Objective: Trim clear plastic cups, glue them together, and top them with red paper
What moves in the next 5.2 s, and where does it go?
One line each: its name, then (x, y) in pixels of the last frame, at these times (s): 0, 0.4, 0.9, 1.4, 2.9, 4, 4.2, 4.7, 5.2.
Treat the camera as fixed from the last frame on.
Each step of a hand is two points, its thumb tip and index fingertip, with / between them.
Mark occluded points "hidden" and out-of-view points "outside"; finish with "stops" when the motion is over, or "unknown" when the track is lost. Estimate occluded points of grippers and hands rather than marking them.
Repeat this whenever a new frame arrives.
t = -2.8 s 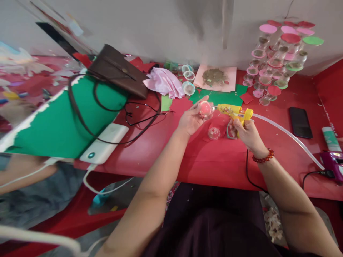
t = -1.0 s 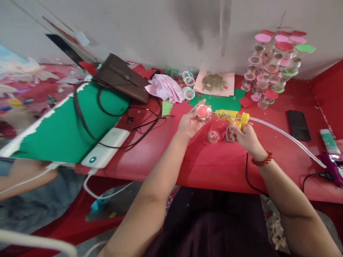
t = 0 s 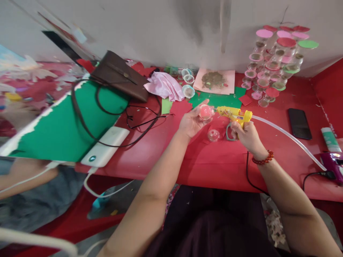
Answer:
yellow hot glue gun: (234, 114) (234, 115) (234, 115) (233, 116) (258, 117) (251, 116) stops
clear plastic cup with round red paper top: (206, 112) (204, 111) (205, 111) (204, 111) (198, 109) (211, 129) (211, 129) (214, 131) (214, 130)
left hand: (201, 105)/(205, 97) (199, 104)/(202, 96) (201, 106)/(203, 96) (200, 105)/(202, 95) (194, 105)/(199, 98) (215, 141)/(219, 124) (215, 141)/(220, 124) (219, 145)/(224, 129) (215, 146)/(222, 124)
right hand: (232, 119)/(236, 135) (231, 120)/(236, 134) (230, 120)/(235, 134) (229, 120)/(235, 135) (252, 118)/(261, 121) (254, 110)/(257, 118) (252, 110)/(253, 118) (248, 112)/(252, 121) (246, 111)/(249, 119)

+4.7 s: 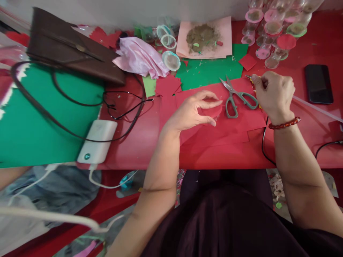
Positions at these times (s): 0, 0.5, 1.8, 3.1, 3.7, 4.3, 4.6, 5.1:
clear plastic cup with round red paper top: (210, 109) (210, 107) (206, 98) (211, 102) (211, 101) (210, 78) (205, 71) (198, 66)
clear plastic cup on red paper square: (213, 116) (213, 116) (219, 94) (221, 99) (221, 97) (214, 94) (212, 91) (208, 86)
left hand: (218, 125)/(222, 105) (214, 127)/(219, 98) (220, 107)/(218, 94) (220, 107)/(222, 104) (220, 106)/(221, 98) (219, 99)/(214, 86) (211, 91)/(212, 81) (204, 84)/(208, 77)
right hand: (253, 77)/(258, 89) (250, 76)/(254, 87) (227, 101)/(229, 72) (224, 98)/(215, 83) (223, 100)/(214, 81) (231, 88)/(231, 74) (238, 80)/(231, 86) (237, 82)/(234, 82)

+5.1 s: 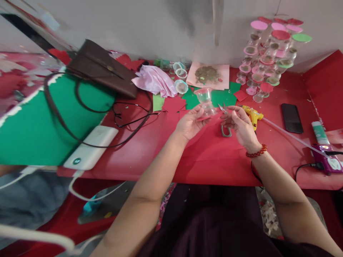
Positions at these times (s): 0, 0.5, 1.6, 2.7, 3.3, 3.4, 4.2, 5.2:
grey-handled scissors: (226, 121) (226, 121) (226, 121) (226, 121) (226, 121) (225, 120) (231, 111) (239, 118)
clear plastic cup with round red paper top: (204, 96) (212, 106) (210, 115) (205, 109) hidden hidden hidden (213, 114)
clear plastic cup on red paper square: (209, 110) (216, 117) (220, 109) (205, 95) (194, 98) (194, 99) (203, 105) (222, 121)
left hand: (206, 108)/(210, 103) (216, 118)/(215, 109) (213, 117)/(212, 106) (200, 105)/(209, 100) (197, 106)/(205, 96) (196, 106)/(205, 97) (193, 103)/(197, 101) (211, 109)/(208, 101)
right hand: (231, 110)/(229, 110) (221, 117)/(222, 121) (227, 117)/(226, 109) (229, 111)/(230, 118) (226, 119)/(226, 119) (226, 124)/(227, 117) (230, 115)/(232, 112) (225, 119)/(234, 115)

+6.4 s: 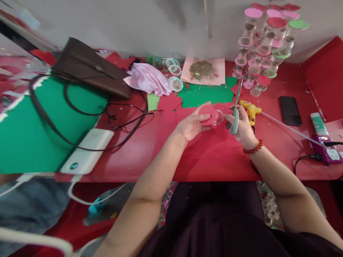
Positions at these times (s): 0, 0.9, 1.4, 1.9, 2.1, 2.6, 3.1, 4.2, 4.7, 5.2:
grey-handled scissors: (236, 112) (222, 117) (222, 117) (220, 118) (220, 118) (222, 117) (224, 116) (222, 117) stops
clear plastic cup with round red paper top: (208, 115) (193, 99) (193, 99) (193, 99) (192, 99) (191, 98) (198, 103) (193, 103) stops
clear plastic cup on red paper square: (218, 119) (200, 100) (201, 101) (201, 101) (200, 101) (200, 100) (207, 106) (202, 105) stops
left hand: (209, 114)/(209, 100) (188, 95)/(188, 95) (191, 95)/(191, 97) (188, 94)/(189, 95) (187, 93)/(189, 95) (186, 93)/(188, 94) (195, 101)/(196, 92) (188, 97)/(189, 87) (186, 96)/(188, 86) (183, 94)/(185, 85)
right hand: (222, 111)/(232, 109) (214, 120)/(217, 119) (215, 117)/(217, 118) (214, 118)/(217, 121) (214, 118)/(216, 121) (215, 119)/(217, 117) (218, 116)/(221, 119) (216, 119)/(216, 118) stops

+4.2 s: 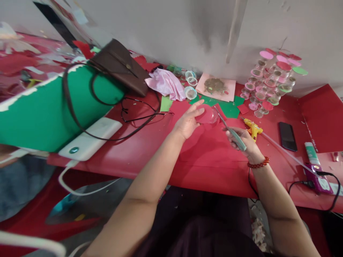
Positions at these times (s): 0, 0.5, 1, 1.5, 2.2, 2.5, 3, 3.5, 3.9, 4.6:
grey-handled scissors: (231, 131) (231, 132) (231, 133) (232, 132) (233, 134) (233, 134) (236, 127) (235, 129) (238, 128) (242, 127)
clear plastic cup with round red paper top: (205, 114) (205, 114) (203, 114) (204, 118) (202, 118) (202, 119) (202, 119) (211, 136) (221, 135) (225, 125)
clear plastic cup on red paper square: (213, 117) (212, 117) (211, 117) (215, 122) (212, 121) (211, 121) (211, 121) (221, 135) (223, 126) (219, 120)
left hand: (204, 108)/(205, 100) (203, 107)/(203, 99) (200, 105)/(201, 98) (205, 112)/(206, 99) (205, 112)/(204, 97) (204, 112)/(203, 96) (205, 112)/(204, 97) (218, 129)/(221, 110) (210, 111)/(213, 104) (218, 122)/(214, 110)
right hand: (225, 132)/(222, 131) (224, 133)/(222, 133) (224, 133)/(221, 133) (225, 132)/(226, 133) (225, 134)/(223, 134) (224, 136)/(222, 135) (229, 126)/(230, 128) (224, 130)/(231, 128) (226, 129)/(235, 126) (230, 126)/(239, 126)

